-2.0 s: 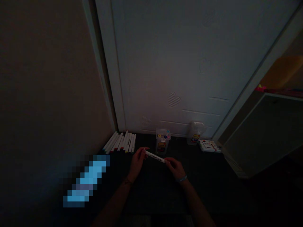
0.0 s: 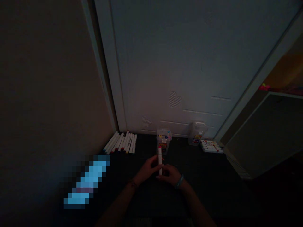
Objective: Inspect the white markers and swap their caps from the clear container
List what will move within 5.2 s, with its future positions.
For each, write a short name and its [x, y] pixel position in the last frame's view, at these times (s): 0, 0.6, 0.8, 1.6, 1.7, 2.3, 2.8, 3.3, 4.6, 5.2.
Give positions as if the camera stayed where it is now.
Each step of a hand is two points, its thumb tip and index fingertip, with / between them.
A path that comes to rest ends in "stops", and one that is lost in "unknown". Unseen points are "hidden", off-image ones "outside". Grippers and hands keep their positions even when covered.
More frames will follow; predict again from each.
white marker with pink-red ends: [160, 161] [162, 162] [160, 165] [173, 160] [174, 159] [184, 152] [180, 135] [165, 143] hidden hidden
clear plastic marker container: [164, 141] [164, 141] [164, 141] [164, 141] [164, 141] [164, 151] [164, 151] [162, 152] [160, 153] [160, 153]
left hand: [163, 166]/[165, 159] [164, 165]/[166, 162] [162, 164]/[166, 163] [163, 150]/[153, 138] [164, 152]/[157, 140] [163, 163]/[161, 151] stops
right hand: [158, 179]/[159, 173] [158, 178]/[158, 173] [162, 174]/[161, 170] [182, 152]/[178, 153] [183, 151]/[178, 152] [193, 150]/[190, 149] [189, 133]/[188, 132] [165, 141]/[165, 134] [162, 149]/[160, 145] [163, 151]/[160, 145]

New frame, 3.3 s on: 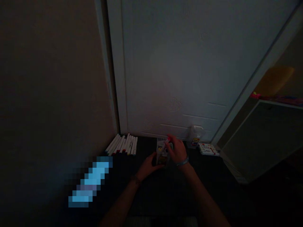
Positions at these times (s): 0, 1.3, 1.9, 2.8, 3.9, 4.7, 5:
white marker with dark ends: [135, 146] [135, 146] [135, 146] [136, 146] [141, 147] [152, 159] [158, 165]
left hand: [163, 166]/[161, 153] [163, 166]/[161, 153] [163, 166]/[161, 153] [138, 150]/[135, 146] [136, 152]/[134, 153] unknown
right hand: [167, 143]/[167, 136] [163, 150]/[162, 147] [165, 152]/[162, 147] [177, 157]/[178, 151] [175, 158]/[176, 152] [183, 160]/[183, 155] [178, 165]/[174, 163]

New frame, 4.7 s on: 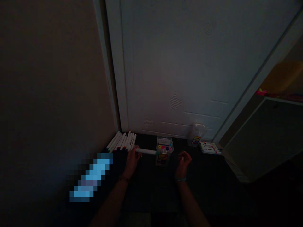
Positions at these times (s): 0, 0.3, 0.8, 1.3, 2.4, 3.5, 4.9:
clear plastic marker container: [164, 152] [164, 152] [164, 152] [164, 152] [164, 151] [163, 147] [163, 145]
white marker with dark ends: [152, 156] [158, 163] [158, 161] [163, 163] [158, 167] [159, 163] [162, 153]
right hand: [183, 158]/[183, 153] [178, 164]/[174, 161] [170, 163]/[170, 159] [180, 157]/[181, 148] [173, 159]/[172, 151] [173, 157]/[171, 149] [175, 154]/[174, 151]

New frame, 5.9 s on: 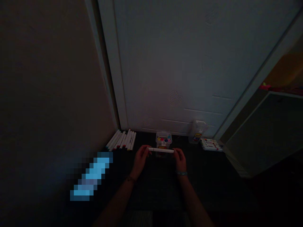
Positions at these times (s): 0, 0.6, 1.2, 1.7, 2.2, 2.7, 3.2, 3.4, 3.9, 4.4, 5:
white marker with dark ends: [161, 150] [161, 150] [162, 151] [162, 151] [161, 151] [161, 151] [162, 151] [162, 152] [162, 154] [162, 154] [161, 169]
left hand: [149, 149]/[151, 148] [148, 149]/[151, 149] [149, 149]/[150, 152] [149, 149]/[151, 149] [149, 150]/[151, 148] [148, 149]/[151, 148] [149, 149]/[152, 147] [149, 149]/[152, 149] [149, 150]/[149, 156] [150, 151]/[152, 154] [163, 169]/[165, 169]

